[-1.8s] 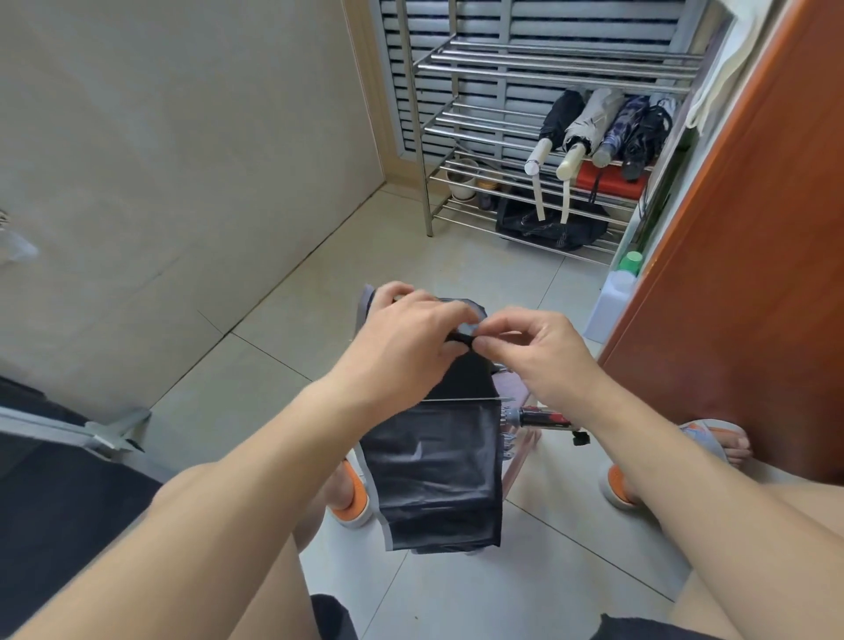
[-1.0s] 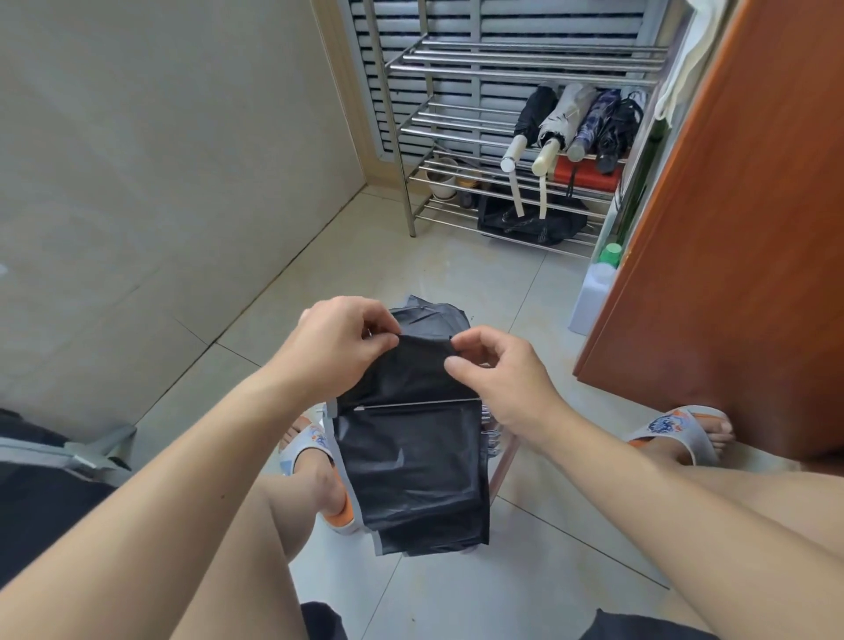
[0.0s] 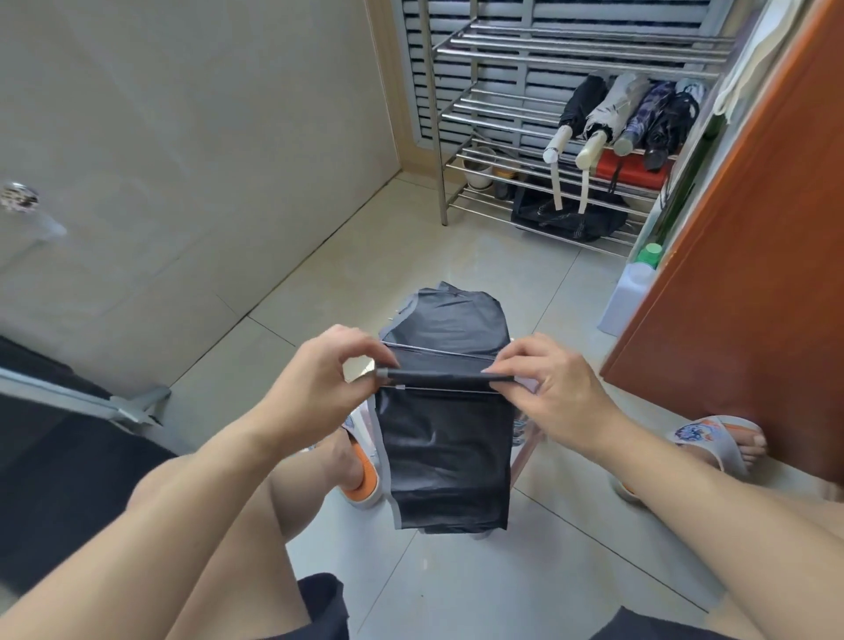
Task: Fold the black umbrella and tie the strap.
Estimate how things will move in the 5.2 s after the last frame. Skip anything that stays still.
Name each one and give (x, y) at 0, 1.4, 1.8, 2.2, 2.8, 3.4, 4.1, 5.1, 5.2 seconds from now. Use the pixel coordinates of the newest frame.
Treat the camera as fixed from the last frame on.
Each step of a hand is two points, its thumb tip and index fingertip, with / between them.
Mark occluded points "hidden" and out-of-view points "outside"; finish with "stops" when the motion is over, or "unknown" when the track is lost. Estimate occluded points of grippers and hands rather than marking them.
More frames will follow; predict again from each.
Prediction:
left hand: (381, 378)/(394, 370) (401, 328)/(377, 277) (402, 346)/(399, 281) (394, 318)/(400, 315) (381, 326)/(390, 321) (381, 330)/(391, 323) (384, 327)/(392, 323) (379, 328)/(387, 324) (377, 328)/(385, 323)
right hand: (493, 380)/(484, 372) (491, 325)/(492, 293) (502, 337)/(497, 310) (501, 340)/(495, 321) (494, 340)/(491, 315) (504, 323)/(495, 316) (495, 324)/(499, 306) (501, 338)/(502, 326) (498, 338)/(502, 329)

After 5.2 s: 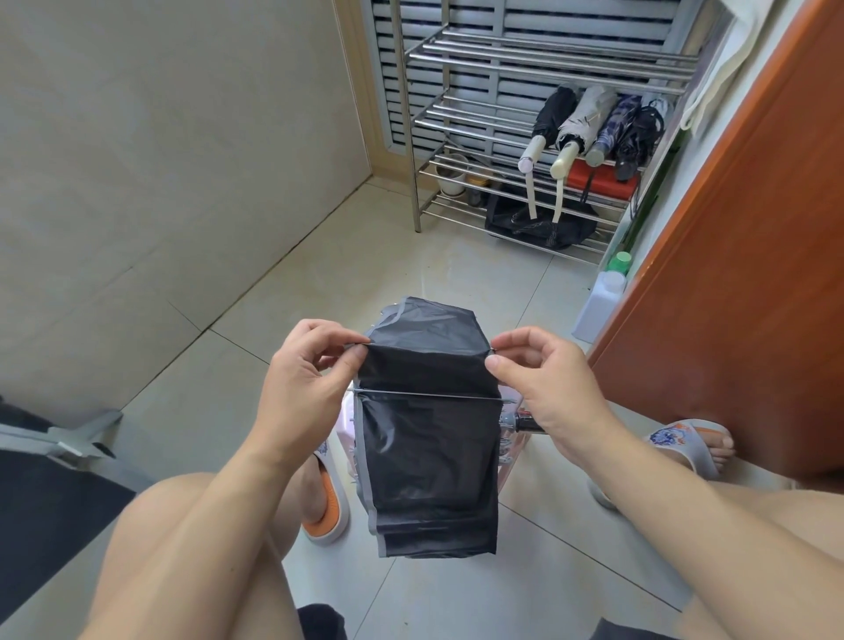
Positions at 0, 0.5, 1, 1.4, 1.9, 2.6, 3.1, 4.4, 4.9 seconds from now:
black folding umbrella with grey trim: (429, 422) (429, 423) (428, 424) (431, 426) (437, 442) (433, 430) (433, 427) stops
left hand: (359, 349)/(368, 345) (361, 349)/(370, 346) (367, 349)/(377, 343) (367, 413)/(377, 410) (366, 457)/(374, 458) (380, 518)/(381, 527) (387, 539)/(403, 513) (396, 329)/(407, 306) (390, 340)/(401, 327)
right hand: (488, 358)/(491, 348) (491, 355)/(493, 343) (497, 356)/(494, 350) (494, 415)/(492, 410) (497, 452)/(504, 453) (480, 490)/(493, 498) (465, 326)/(473, 334) (502, 325)/(491, 343) (492, 349)/(489, 341)

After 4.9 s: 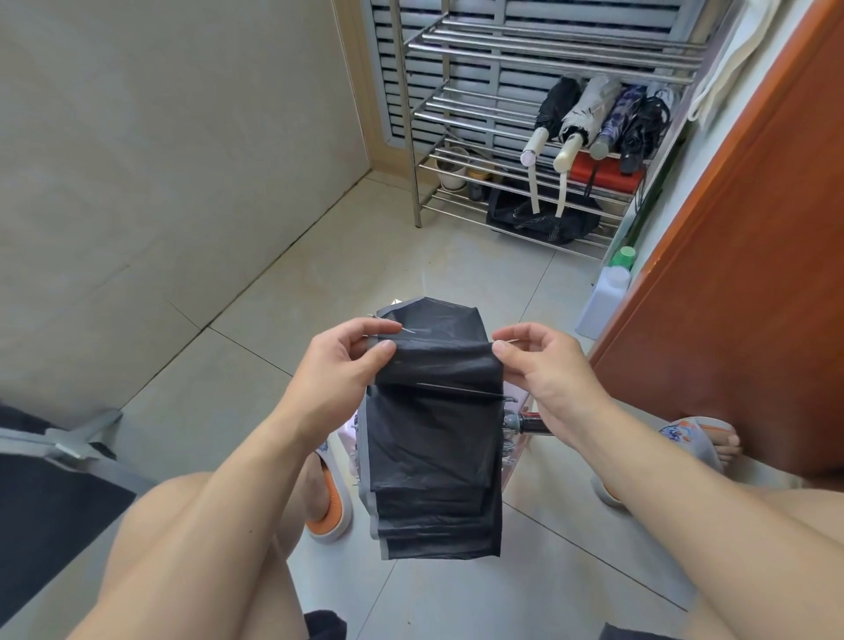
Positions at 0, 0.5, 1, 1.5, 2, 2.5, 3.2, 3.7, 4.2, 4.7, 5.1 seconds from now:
left hand: (391, 341)/(402, 327) (392, 340)/(397, 339) (375, 416)/(383, 416) (382, 484)/(380, 487) (379, 373)/(373, 371) (372, 368)/(379, 358) (365, 356)/(374, 368) (360, 370)/(366, 362) (386, 350)/(380, 324) (414, 324)/(395, 264) (406, 388)/(418, 359)
right hand: (494, 349)/(491, 340) (496, 350)/(492, 350) (480, 424)/(479, 417) (482, 490)/(480, 488) (460, 486)/(456, 477) (456, 481)/(452, 475) (500, 349)/(495, 345) (468, 303)/(465, 304) (492, 320)/(484, 322) (485, 336)/(477, 336) (513, 367)/(500, 359)

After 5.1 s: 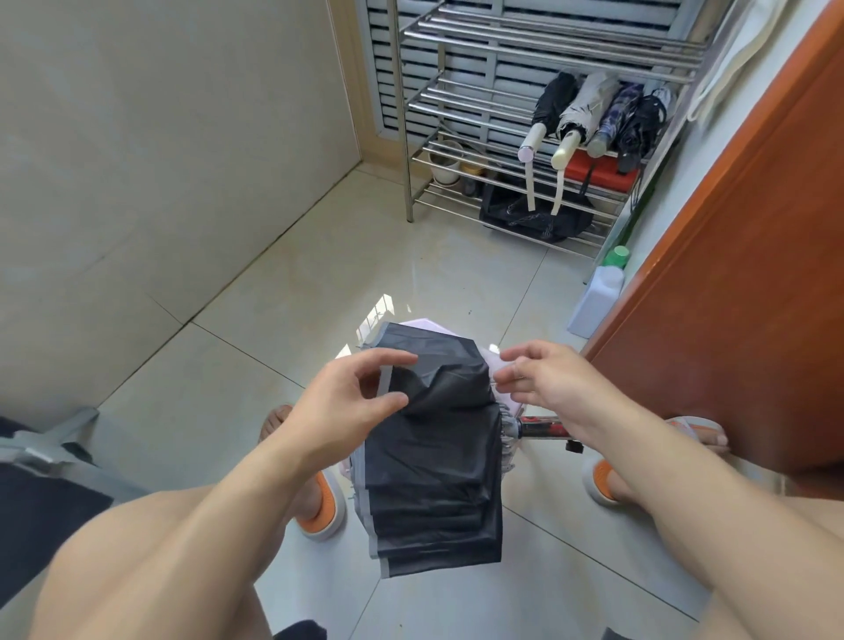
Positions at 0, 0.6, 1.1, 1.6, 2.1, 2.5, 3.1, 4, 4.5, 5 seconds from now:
left hand: (405, 393)/(418, 363) (385, 379)/(392, 361) (378, 371)/(381, 354) (377, 372)/(379, 354) (376, 364)/(376, 348) (373, 364)/(373, 346) (371, 429)/(378, 432) (399, 454)/(379, 459) (394, 463)/(382, 471) (375, 376)/(371, 384)
right hand: (513, 370)/(500, 362) (503, 376)/(470, 359) (512, 383)/(478, 352) (497, 384)/(463, 327) (478, 366)/(475, 342) (485, 353)/(484, 327) (480, 430)/(477, 432) (471, 347)/(472, 343) (463, 370)/(461, 368) (467, 403)/(469, 389)

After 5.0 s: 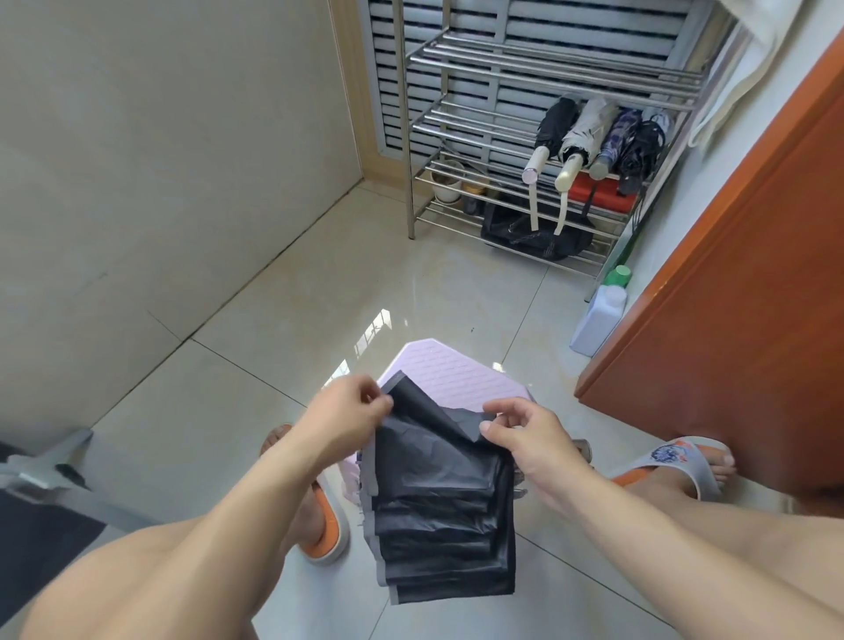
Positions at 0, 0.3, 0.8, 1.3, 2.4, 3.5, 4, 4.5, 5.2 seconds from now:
black folding umbrella with grey trim: (440, 475) (443, 477) (443, 483) (441, 484) (440, 482) (438, 401) (440, 406) (436, 410) (431, 385)
left hand: (388, 399)/(384, 408) (402, 375)/(402, 369) (378, 431)/(370, 428) (365, 422)/(378, 416) (383, 431)/(381, 429) (360, 431)/(369, 426) (357, 433)/(368, 434) (337, 449)/(360, 452) (445, 395)/(439, 384)
right hand: (481, 427)/(482, 412) (483, 415)/(483, 399) (477, 424)/(474, 399) (481, 433)/(470, 397) (549, 432)/(550, 462) (506, 414)/(508, 434) (474, 419)/(500, 426) (480, 481)/(489, 465) (524, 432)/(549, 441)

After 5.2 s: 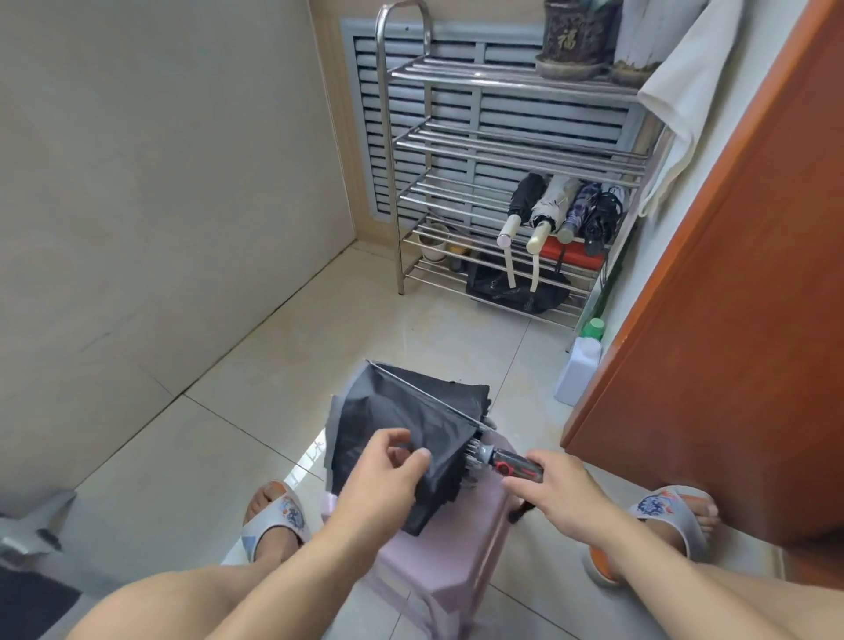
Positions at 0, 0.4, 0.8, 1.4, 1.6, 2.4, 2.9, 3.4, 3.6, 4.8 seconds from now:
black folding umbrella with grey trim: (411, 435) (382, 363) (382, 385) (396, 423) (397, 410) (396, 417) (386, 428) (459, 377) (450, 407) (445, 476)
left hand: (423, 445)/(417, 434) (461, 429)/(474, 453) (297, 451)/(293, 455) (312, 485)/(276, 493) (317, 480)/(293, 471) (365, 489)/(326, 500) (305, 472)/(274, 496) (361, 449)/(358, 476) (377, 514)/(348, 513) (392, 542)/(390, 565)
right hand: (502, 480)/(525, 488) (425, 466)/(425, 464) (542, 383)/(523, 381) (477, 451)/(483, 463) (497, 438)/(499, 462) (513, 439)/(519, 463) (508, 426)/(514, 452) (545, 410)/(556, 437) (557, 430)/(566, 458) (515, 455)/(520, 482)

